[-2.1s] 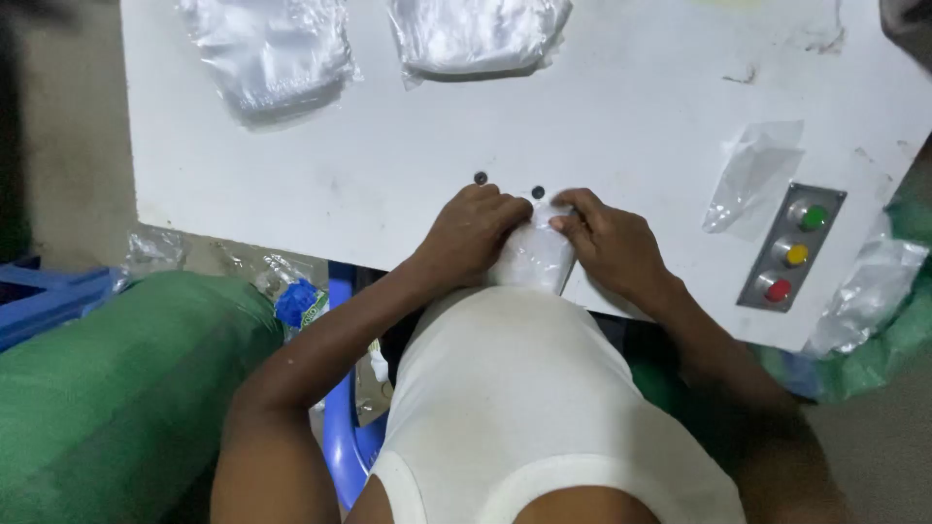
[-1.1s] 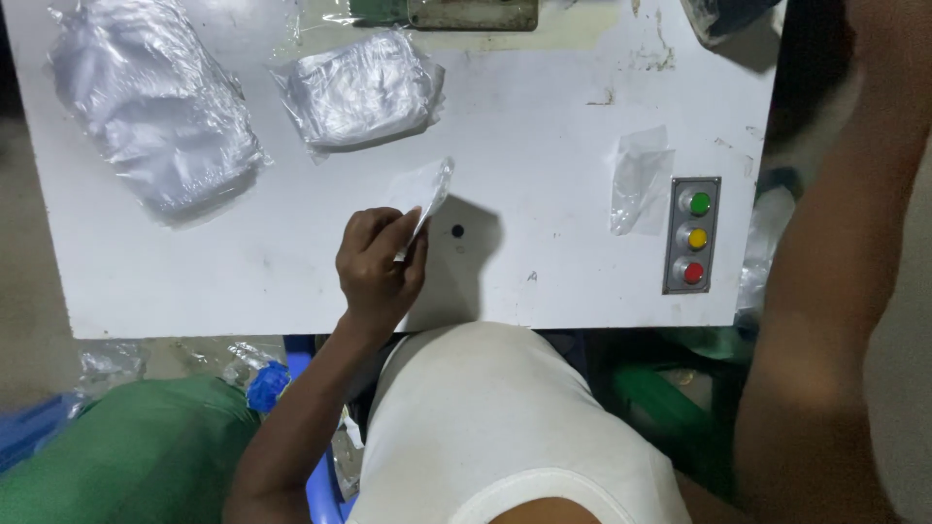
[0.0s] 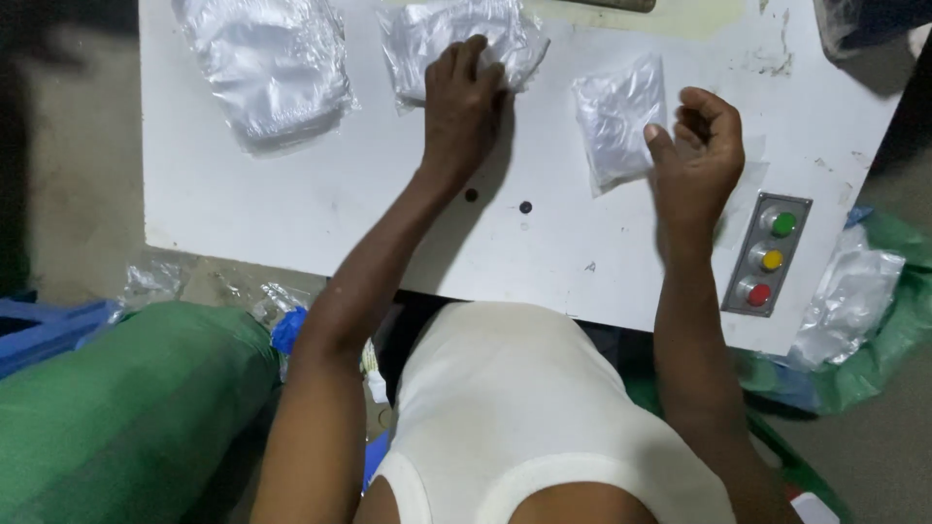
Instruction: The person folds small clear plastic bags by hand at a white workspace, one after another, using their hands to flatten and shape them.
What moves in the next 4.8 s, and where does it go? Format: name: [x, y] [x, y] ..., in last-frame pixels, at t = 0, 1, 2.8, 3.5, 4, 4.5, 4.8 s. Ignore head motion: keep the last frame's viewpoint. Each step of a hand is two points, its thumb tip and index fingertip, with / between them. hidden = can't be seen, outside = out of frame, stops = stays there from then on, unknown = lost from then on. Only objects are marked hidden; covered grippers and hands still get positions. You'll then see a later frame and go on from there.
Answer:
small packet of folded clear bags: [620, 122] [625, 117] [625, 117] [625, 117] [625, 109] [613, 173] outside
small packet of folded clear bags: [463, 47] [521, 174] [514, 160] [537, 219] [513, 225] [481, 153] outside
left hand: [501, 91]/[497, 68] [531, 213]/[529, 177] [484, 185]/[488, 172] [545, 199]/[545, 196] [495, 176]/[517, 155] [465, 139]/[448, 136] outside
right hand: [651, 129]/[685, 96] [528, 210]/[509, 186] outside [550, 174]/[555, 209] [591, 153]/[571, 142] [630, 154]/[660, 158] outside

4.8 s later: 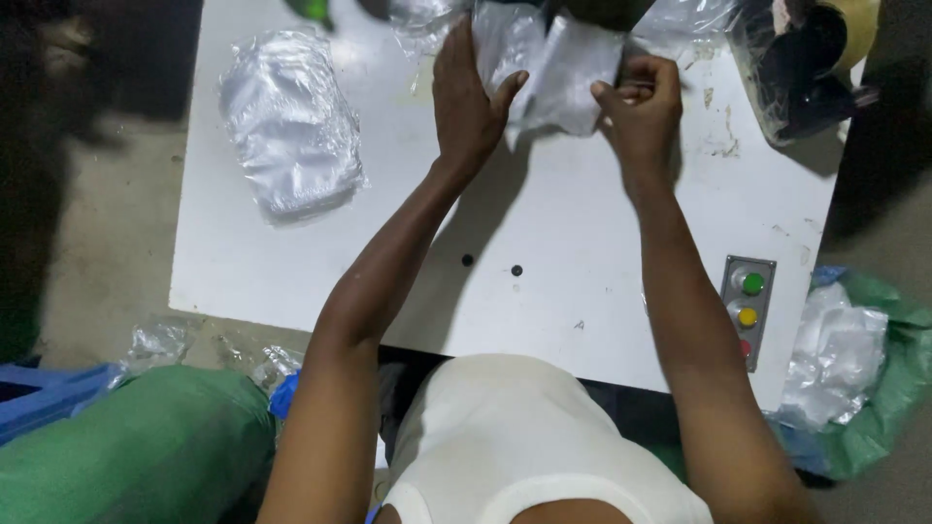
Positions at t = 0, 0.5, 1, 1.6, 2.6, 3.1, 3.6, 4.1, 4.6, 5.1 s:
small packet of folded clear bags: [574, 76] [574, 112] stops
small packet of folded clear bags: [507, 51] [508, 54] [498, 103] stops
small clear plastic bag: [701, 247] [701, 247] [574, 217] [533, 178] [533, 178] hidden hidden hidden hidden [460, 224]
bundle of clear plastic bags: [425, 17] [425, 17] [427, 0] outside [420, 198] [505, 254] [557, 238] [516, 239] [521, 232] [531, 242]
bundle of long clear plastic bags: [684, 17] [684, 17] [686, 18] [688, 19] [705, 157] stops
left hand: [524, 71]/[463, 17] [505, 100]/[490, 52] [559, 273]/[570, 244] outside [414, 225]/[405, 189] [453, 225]/[459, 223] [537, 244]/[525, 226] [499, 227]/[496, 205] [505, 228]/[495, 223] [441, 206]/[431, 182]
right hand: [595, 89]/[629, 67] [650, 202]/[672, 159] [572, 246]/[582, 234] outside/[731, 26] [539, 229]/[564, 175] [604, 223]/[559, 228] [587, 243]/[585, 229] [514, 297]/[526, 233] [503, 271]/[528, 226] [527, 260]/[540, 224]

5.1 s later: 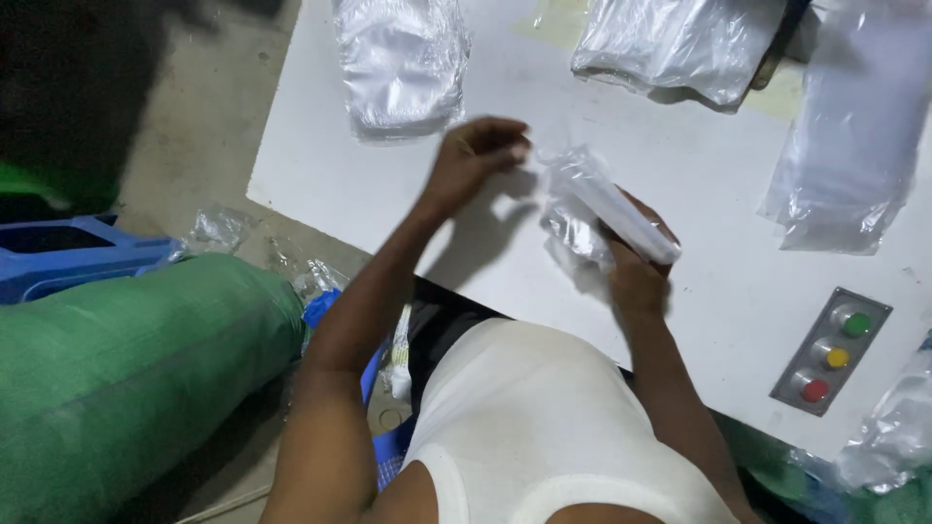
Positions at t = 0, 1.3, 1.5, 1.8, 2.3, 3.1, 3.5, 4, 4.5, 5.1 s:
small clear plastic bag: [542, 178] [615, 197] [630, 183] [621, 186] [577, 203] [596, 194] [610, 198] [662, 166] [613, 175] [624, 209]
bundle of clear plastic bags: [604, 215] [685, 231] [631, 250] [681, 247] [619, 247] [618, 233] [653, 232] [651, 203] [612, 181] [623, 209]
left hand: [526, 154]/[522, 126] [570, 215]/[566, 213] [579, 222]/[572, 214] [587, 212]/[569, 220] [595, 228]/[573, 224] [587, 219]/[579, 215] [601, 205]/[604, 197] [631, 205]/[633, 192] [641, 261]/[651, 252] [617, 238]/[610, 183]
right hand: [598, 232]/[623, 197] [683, 252]/[702, 197] [627, 276]/[640, 224] [654, 262]/[656, 222] [606, 273]/[614, 228] [632, 240]/[632, 217] [649, 276]/[663, 226] [644, 216]/[648, 203] [657, 210]/[638, 228] [560, 201]/[577, 149]

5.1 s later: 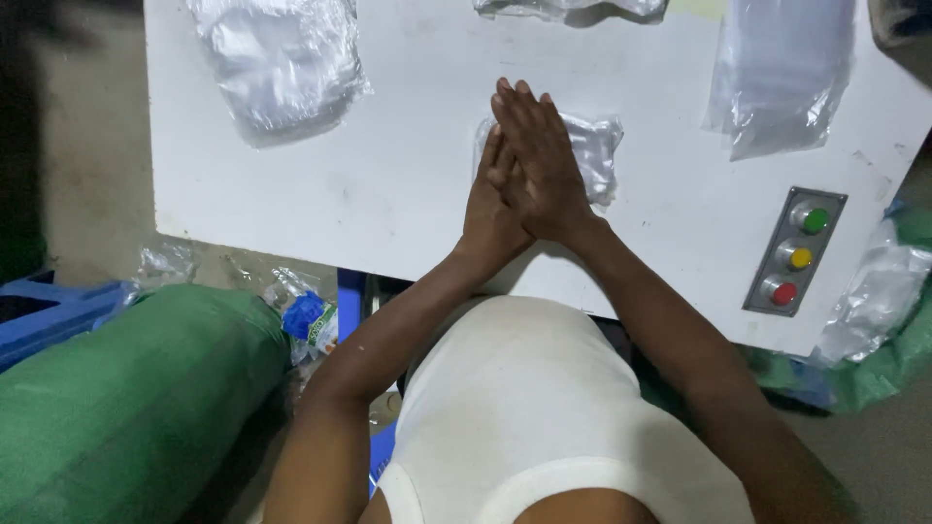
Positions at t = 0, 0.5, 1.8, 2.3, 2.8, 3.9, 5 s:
small clear plastic bag: [561, 157] [541, 138] [539, 258] [540, 253] [506, 149] [540, 145] [437, 37]
bundle of clear plastic bags: [561, 157] [541, 138] [539, 258] [540, 253] [506, 149] [540, 145] [437, 37]
bundle of long clear plastic bags: [782, 73] [782, 73] [782, 73] [782, 73] [782, 73] [782, 73] [624, 109]
left hand: [563, 188]/[542, 131] [610, 189]/[607, 190] [527, 230]/[518, 225] [523, 225]/[515, 225] [488, 172]/[483, 171] [525, 140]/[529, 142] [601, 163]/[587, 155]
right hand: [493, 163]/[496, 102] [613, 193]/[645, 121] [552, 221]/[560, 219] [572, 206]/[579, 190] unknown

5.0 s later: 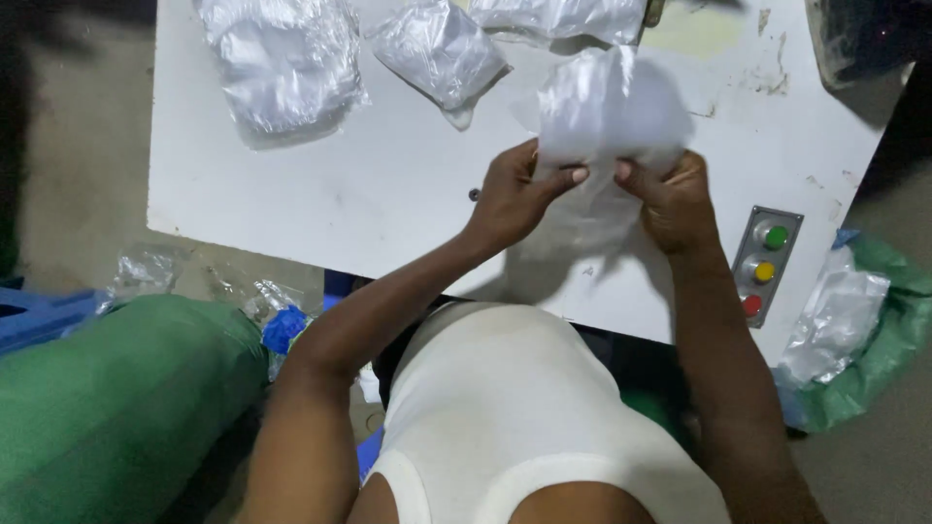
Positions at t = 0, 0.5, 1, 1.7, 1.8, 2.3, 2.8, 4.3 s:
bundle of long clear plastic bags: [609, 131] [547, 164] [539, 173] [593, 186] [586, 205] [628, 207] [611, 206] [541, 220]
small clear plastic bag: hidden hidden hidden [288, 63] [279, 60] [552, 180] [533, 175] [518, 198]
left hand: [588, 179]/[575, 172] [512, 201]/[490, 217] [513, 187]/[490, 180] [274, 69]/[268, 79] [280, 70]/[278, 80] [495, 159]/[547, 191] [491, 174]/[495, 183] [517, 192]/[515, 174]
right hand: [604, 172]/[617, 163] [552, 219]/[578, 183] [531, 205]/[544, 184] [586, 198]/[610, 162] [587, 206]/[603, 175] [645, 226]/[645, 191] [625, 219]/[613, 181] [543, 227]/[537, 199]

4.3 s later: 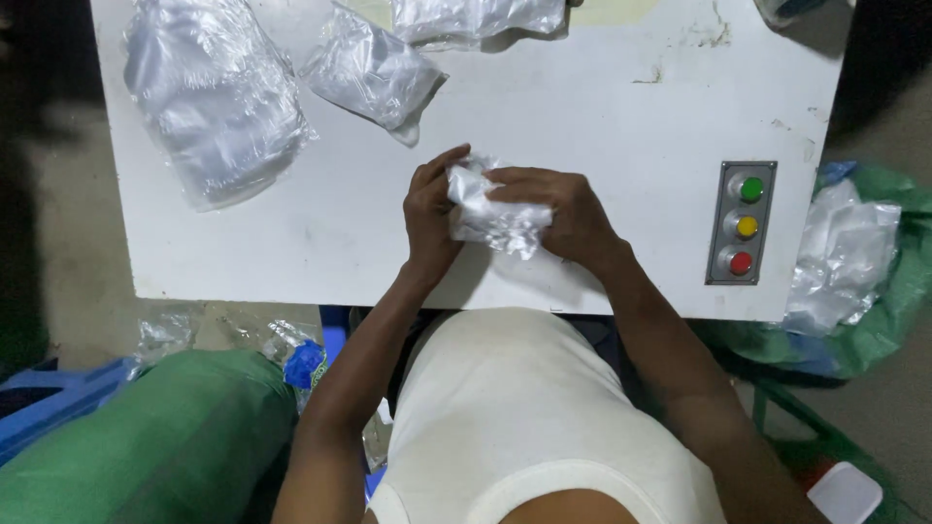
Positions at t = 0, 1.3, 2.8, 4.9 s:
bundle of long clear plastic bags: [499, 215] [537, 175] [505, 170] [439, 176]
small clear plastic bag: [478, 196] [502, 145] [504, 168] [439, 176]
left hand: [474, 191]/[473, 173] [533, 214]/[538, 207] [504, 191]/[489, 140] [428, 188]/[423, 191]
right hand: [506, 222]/[495, 195] [553, 173]/[557, 165] [469, 156]/[470, 104] outside

